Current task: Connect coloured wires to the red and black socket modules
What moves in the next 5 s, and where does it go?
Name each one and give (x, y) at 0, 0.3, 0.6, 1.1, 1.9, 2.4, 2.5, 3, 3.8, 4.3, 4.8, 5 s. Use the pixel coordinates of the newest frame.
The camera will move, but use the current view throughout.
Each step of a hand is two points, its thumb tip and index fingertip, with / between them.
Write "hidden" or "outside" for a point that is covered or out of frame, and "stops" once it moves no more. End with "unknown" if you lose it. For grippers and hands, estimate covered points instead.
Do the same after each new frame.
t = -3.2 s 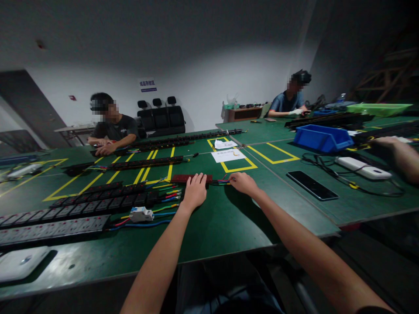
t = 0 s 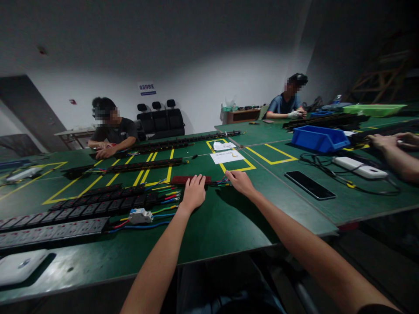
right hand: (226, 171)/(229, 182) (230, 174)/(232, 180) (229, 179)/(231, 182) (226, 178)/(229, 181) (227, 176)/(229, 177) (228, 180)/(229, 184) (228, 180)/(229, 182) (229, 179)/(229, 182) (228, 175)/(229, 181) stops

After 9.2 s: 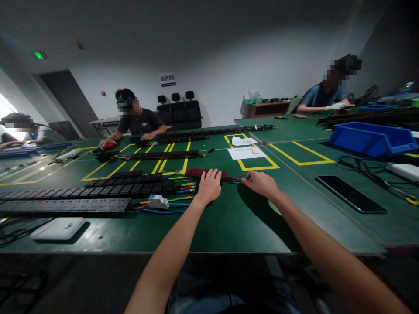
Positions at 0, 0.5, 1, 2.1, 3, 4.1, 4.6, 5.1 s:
red socket module with coloured wires: (206, 174) (207, 174) (204, 173) (178, 161) (171, 161) stops
black socket module with coloured wires: (126, 174) (126, 174) (126, 174) (126, 174) (129, 174) (131, 172) (158, 170) (188, 173)
left hand: (219, 183)/(221, 172) (219, 183)/(221, 172) (223, 183)/(228, 174) (192, 166)/(192, 164) (164, 173)/(162, 170) (168, 171)/(166, 169) (188, 161)/(186, 160) (223, 172)/(224, 171)
right hand: (243, 179)/(247, 181) (241, 184)/(245, 182) (236, 182)/(240, 182) (232, 181)/(234, 181) (231, 183)/(234, 182) (231, 184)/(233, 182) (231, 184)/(233, 183) (235, 181)/(236, 177)

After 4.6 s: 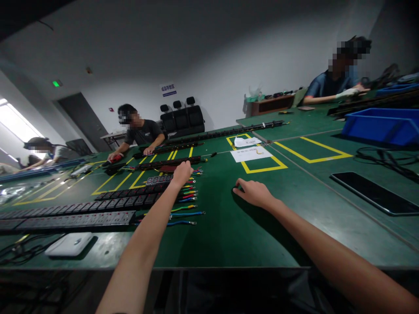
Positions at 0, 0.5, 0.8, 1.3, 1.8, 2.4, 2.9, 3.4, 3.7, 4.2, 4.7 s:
black socket module with coloured wires: (160, 181) (188, 182) (188, 181) (189, 182) (189, 181) (190, 182) (198, 179) (202, 185) stops
left hand: (190, 168)/(188, 167) (226, 177)/(227, 176) (216, 177)/(215, 174) (177, 184)/(176, 181) (166, 186)/(170, 181) (191, 185)/(200, 178) (197, 180)/(207, 175) (205, 192)/(209, 176) (205, 190)/(206, 179) (210, 191)/(206, 178) (209, 188)/(206, 178)
right hand: (235, 190)/(238, 188) (240, 186)/(241, 181) (240, 187)/(240, 183) (235, 186)/(238, 185) (235, 187)/(238, 186) (234, 186)/(237, 185) (238, 176)/(239, 174) (231, 186)/(231, 182) (230, 198)/(229, 188) stops

